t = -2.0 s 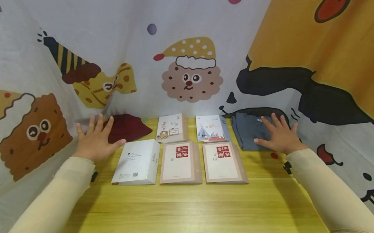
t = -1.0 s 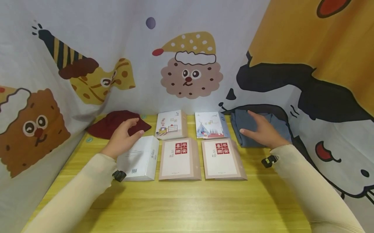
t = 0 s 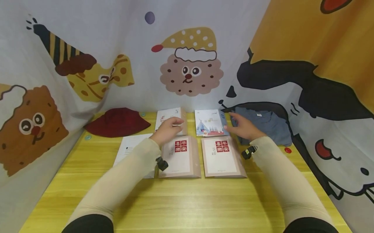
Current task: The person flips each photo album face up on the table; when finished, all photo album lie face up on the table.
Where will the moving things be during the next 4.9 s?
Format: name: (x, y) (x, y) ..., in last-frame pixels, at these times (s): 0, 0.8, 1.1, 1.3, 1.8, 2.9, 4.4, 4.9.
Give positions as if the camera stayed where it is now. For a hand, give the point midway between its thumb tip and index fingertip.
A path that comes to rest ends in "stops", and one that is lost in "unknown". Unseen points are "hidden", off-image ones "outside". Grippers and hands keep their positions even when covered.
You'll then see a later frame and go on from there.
photo album with blue illustration: (210, 123) (209, 122) (209, 122) (209, 122) (213, 121) (211, 122) (208, 116) (210, 113)
left hand: (184, 123) (200, 121) (200, 123) (200, 123) (204, 124) (203, 123) (205, 116) (205, 104)
right hand: (228, 120) (221, 123) (219, 122) (220, 121) (223, 121) (222, 124) (216, 122) (211, 111)

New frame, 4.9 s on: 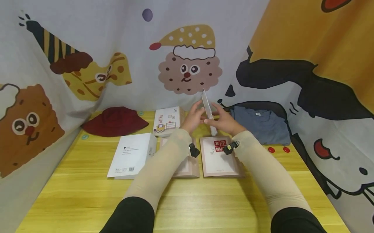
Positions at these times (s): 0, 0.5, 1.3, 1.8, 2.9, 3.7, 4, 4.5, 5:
photo album with blue illustration: (209, 113) (212, 112) (211, 120) stops
left hand: (204, 103) (207, 109) (199, 119) (199, 118) (158, 113) (158, 119) (159, 121) (159, 119) (162, 114)
right hand: (210, 110) (217, 110) (221, 123) (220, 123) (186, 118) (177, 121) stops

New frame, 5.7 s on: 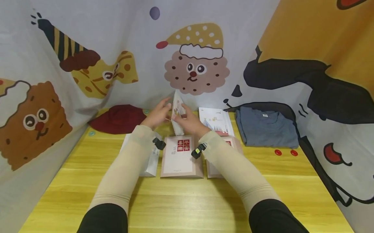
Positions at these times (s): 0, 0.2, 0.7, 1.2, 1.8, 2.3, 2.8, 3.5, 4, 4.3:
white photo album with black text: (148, 161) (148, 161) (148, 161) (148, 161) (148, 161) (148, 161) (148, 161) (148, 161) (139, 153) (139, 153)
left hand: (172, 102) (175, 106) (173, 117) (165, 118) (163, 115) (149, 118) (138, 129) (123, 145) (123, 151) (123, 153)
right hand: (178, 110) (184, 108) (189, 119) (187, 121) (185, 119) (178, 126) (166, 139) (151, 153) (146, 158) (146, 158)

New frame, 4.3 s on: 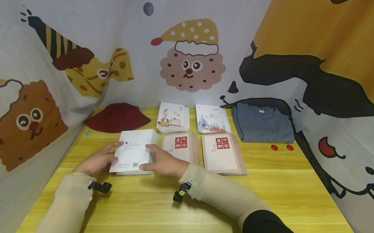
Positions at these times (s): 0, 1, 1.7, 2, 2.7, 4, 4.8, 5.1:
white photo album with black text: (134, 151) (138, 145) (142, 151) (137, 153) (134, 153) stops
left hand: (120, 151) (128, 137) (130, 144) (125, 147) (121, 142) (164, 146) (168, 147) (168, 146)
right hand: (143, 156) (143, 145) (151, 146) (147, 153) (149, 151) (191, 150) stops

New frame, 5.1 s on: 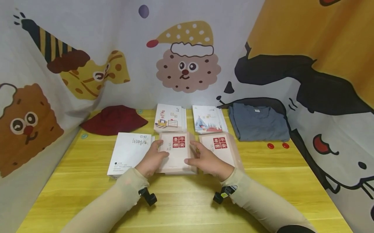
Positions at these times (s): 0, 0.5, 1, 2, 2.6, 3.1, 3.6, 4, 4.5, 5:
beige photo album with red characters: (176, 153) (177, 150) (182, 146) (178, 154) stops
left hand: (166, 147) (168, 143) (173, 137) (168, 143) (176, 140) (196, 142) (207, 147) (208, 147) (210, 148) (211, 149)
right hand: (188, 150) (187, 150) (187, 146) (190, 146) (206, 137) (233, 136) (236, 146) (233, 148) stops

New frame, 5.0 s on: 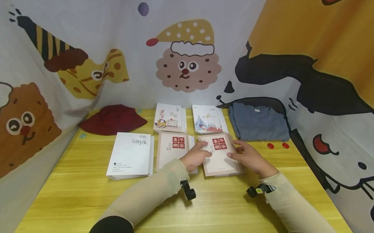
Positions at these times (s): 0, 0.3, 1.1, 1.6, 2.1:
beige photo album with red characters: (220, 154) (220, 153) (221, 148) (226, 147) (230, 150)
left hand: (211, 149) (211, 148) (215, 136) (221, 140) (220, 149)
right hand: (231, 148) (231, 149) (227, 148) (232, 140) (238, 145)

